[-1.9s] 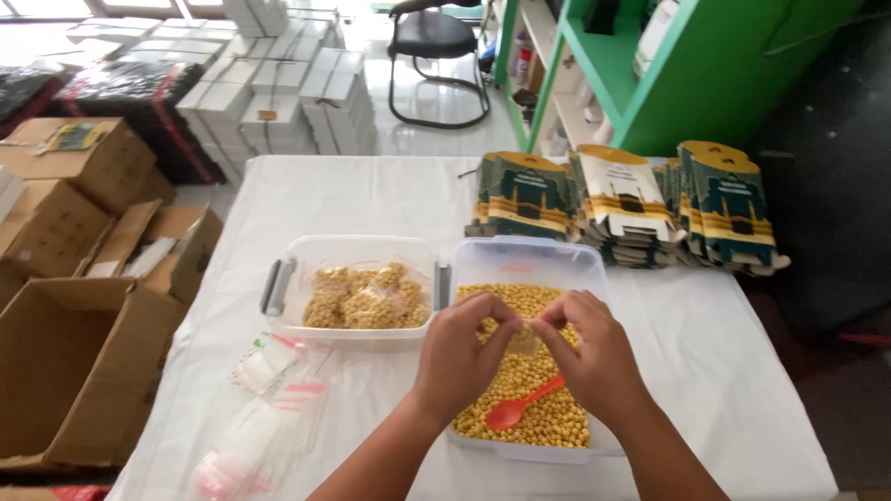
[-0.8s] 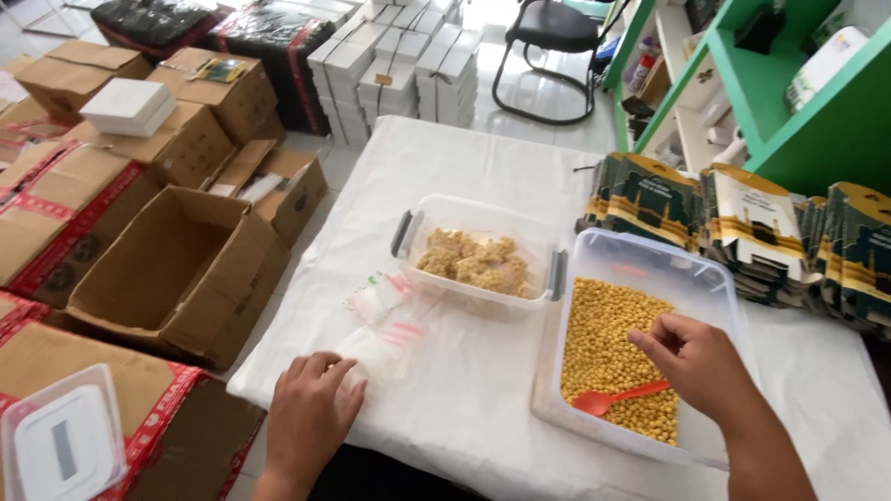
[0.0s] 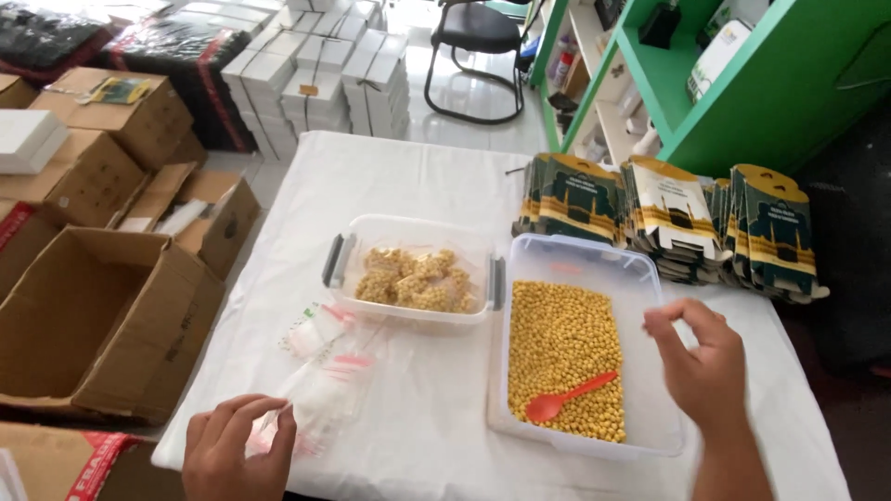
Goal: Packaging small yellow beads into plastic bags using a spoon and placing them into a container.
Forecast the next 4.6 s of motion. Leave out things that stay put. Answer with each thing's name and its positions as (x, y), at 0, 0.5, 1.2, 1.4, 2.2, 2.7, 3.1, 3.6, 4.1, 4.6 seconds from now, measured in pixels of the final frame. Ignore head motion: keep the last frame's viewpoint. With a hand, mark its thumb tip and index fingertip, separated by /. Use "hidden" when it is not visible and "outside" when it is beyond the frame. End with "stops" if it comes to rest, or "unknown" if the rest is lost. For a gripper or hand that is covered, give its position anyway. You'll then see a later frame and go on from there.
clear plastic tub of yellow beads: (585, 348) (562, 359) (569, 365) stops
small clear zip bag: (274, 424) (461, 367) (562, 309) (561, 320) (551, 331) (560, 326) (558, 325) (554, 332) (564, 330) (565, 329)
left hand: (281, 405)/(282, 403) (462, 368)/(466, 351) (546, 307)/(556, 310) (553, 302)/(554, 318) (539, 318)/(567, 287) (566, 331)/(559, 325) (561, 325)/(561, 324) (554, 333)/(547, 342) (563, 349)/(584, 310) (568, 336)/(574, 312)
right hand: (652, 313)/(649, 334) (623, 392)/(583, 397) (569, 312)/(563, 320) (574, 321)/(567, 332) (553, 340)/(550, 336) (563, 323)/(566, 341) (547, 333)/(567, 350) (556, 333)/(551, 340) (559, 329)/(557, 329) (560, 325)/(559, 334)

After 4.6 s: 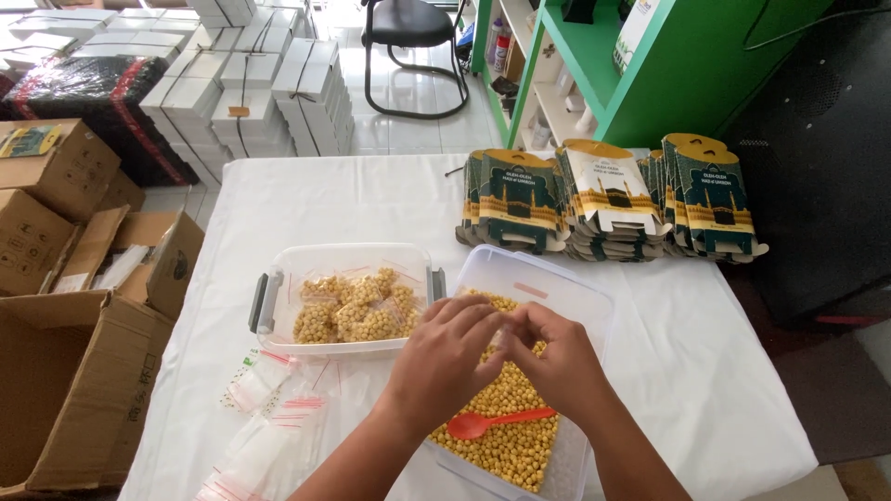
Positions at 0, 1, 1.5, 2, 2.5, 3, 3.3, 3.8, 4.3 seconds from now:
red plastic spoon: (496, 420) (496, 420) (496, 420) (488, 379) (498, 419) (509, 422) (537, 373) (546, 322) (517, 417)
small clear zip bag: (503, 337) (504, 351) (484, 330) (481, 327) (481, 325) (483, 326) (487, 334) stops
left hand: (506, 344)/(509, 318) (508, 364)/(512, 339) (497, 332)/(489, 317) (498, 334)/(487, 310) (493, 337)/(487, 305) (497, 341)/(492, 306) (500, 345)/(494, 315) (505, 359)/(499, 329) (506, 345)/(496, 324)
right hand: (497, 333)/(499, 341) (496, 344)/(506, 350) (528, 364)/(536, 381) (520, 384)/(500, 385) (528, 407)/(516, 414) (524, 407)/(521, 417) (561, 364)/(551, 368) (561, 317)/(569, 320) (528, 404)/(527, 409)

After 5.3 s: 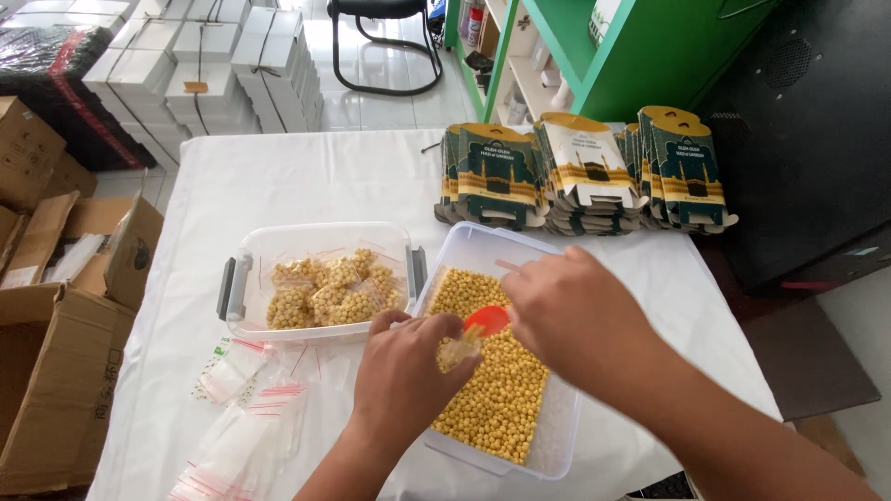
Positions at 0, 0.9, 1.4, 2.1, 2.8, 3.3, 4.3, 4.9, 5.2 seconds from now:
red plastic spoon: (503, 316) (491, 387) (525, 315) (500, 381) (526, 357) (504, 317) (475, 409) stops
left hand: (476, 356)/(456, 339) (470, 347)/(454, 326) (477, 353)/(457, 329) (467, 345)/(456, 326) (474, 348)/(454, 329) (474, 353)/(457, 332) (450, 330)/(452, 332) (450, 334)/(450, 341) (454, 336)/(455, 338)
right hand: (513, 313)/(514, 306) (507, 383)/(518, 387) (545, 305)/(558, 323) (519, 373)/(513, 378) (535, 352)/(552, 360) (533, 303)/(529, 317) (459, 337)/(454, 328) (475, 329)/(478, 339) (463, 335)/(466, 347)

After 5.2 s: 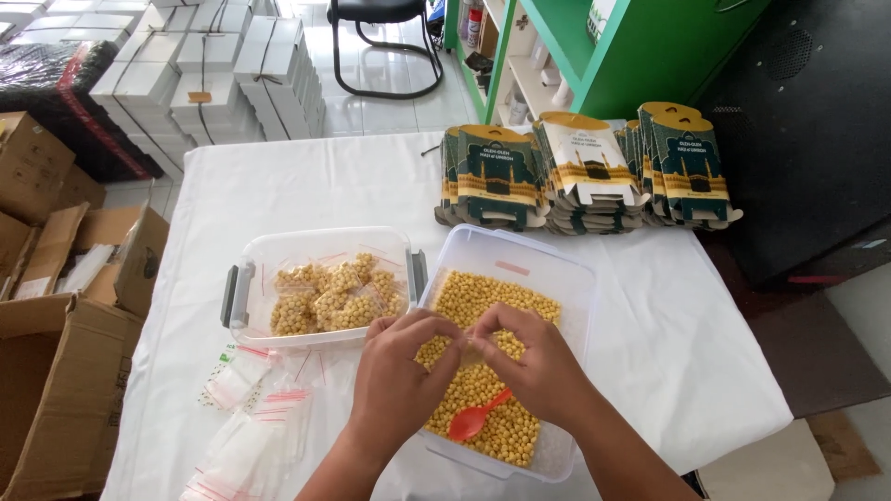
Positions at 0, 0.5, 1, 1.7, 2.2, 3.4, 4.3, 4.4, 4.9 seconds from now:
small clear zip bag: (466, 351) (462, 347) (331, 276) hidden hidden hidden hidden hidden hidden
small clear zip bag: hidden hidden hidden (239, 488) (236, 494) (501, 333) (490, 316) (490, 311) (492, 341)
left hand: (461, 339)/(462, 340) (452, 334)/(452, 334) (344, 265)/(337, 246) outside/(228, 487) (238, 494)/outside (486, 340)/(511, 325) (498, 342)/(492, 300) (495, 336)/(477, 312) (501, 341)/(501, 338)
right hand: (469, 337)/(472, 349) (471, 334)/(478, 345) (472, 340)/(488, 349) (480, 346)/(494, 357) (480, 347)/(493, 358) (483, 341)/(505, 334) (504, 326)/(499, 321) (506, 325)/(506, 332) (488, 346)/(503, 356)

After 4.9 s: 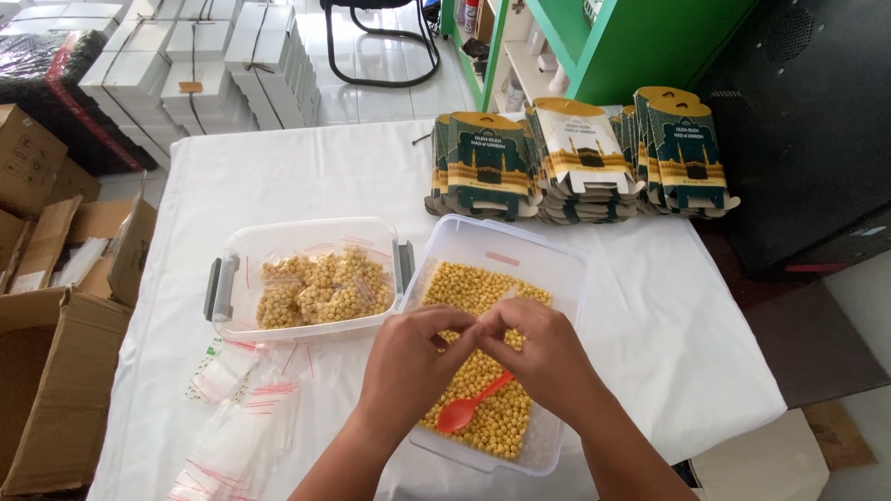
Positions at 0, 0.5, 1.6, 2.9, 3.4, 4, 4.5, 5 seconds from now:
red plastic spoon: (472, 404) (472, 404) (472, 404) (499, 409) (529, 339) (530, 301) (470, 400) (531, 331)
small clear zip bag: (473, 330) (479, 330) (484, 338) (457, 318) (458, 323) (457, 323) (459, 309) (459, 326)
left hand: (482, 329)/(483, 327) (476, 337)/(473, 348) (488, 349)/(489, 319) (470, 331)/(463, 300) (479, 334)/(464, 310) (474, 336)/(460, 308) (470, 322)/(461, 293) (477, 337)/(462, 310)
right hand: (469, 334)/(485, 345) (480, 333)/(484, 332) (472, 325)/(504, 348) (510, 385)/(518, 399) (543, 328)/(539, 336) (543, 292)/(548, 290) (483, 392)/(485, 394) (544, 320)/(537, 326)

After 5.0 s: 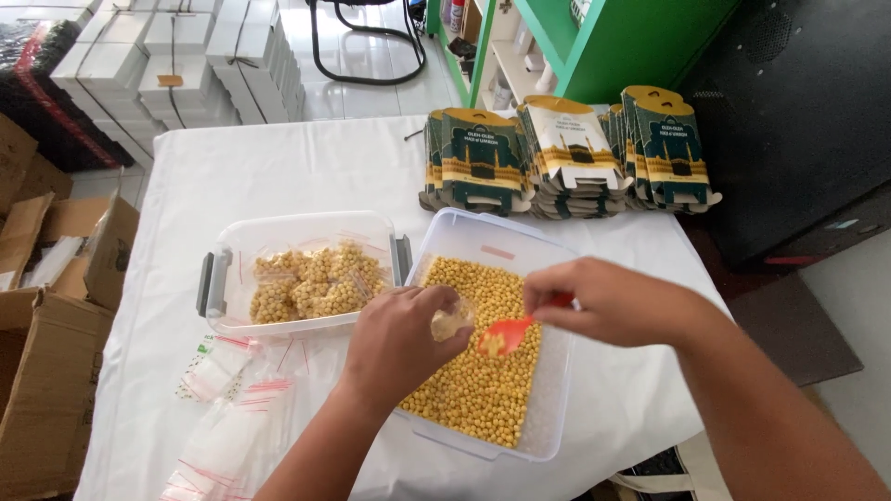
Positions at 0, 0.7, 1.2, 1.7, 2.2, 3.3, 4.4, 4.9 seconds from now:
red plastic spoon: (523, 324) (503, 331) (488, 391) (525, 293) (505, 328) (527, 295) (476, 390) (476, 390)
left hand: (469, 332)/(454, 305) (467, 330)/(453, 301) (463, 330)/(453, 301) (472, 335)/(457, 302) (467, 328)/(453, 297) (471, 332)/(455, 300) (447, 300)/(449, 291) (445, 299)/(448, 297)
right hand: (536, 313)/(529, 320) (528, 314)/(523, 322) (499, 381)/(498, 381) (541, 285)/(540, 289) (532, 310)/(529, 321) (540, 283)/(540, 290) (445, 323)/(433, 301) (471, 293)/(470, 300)

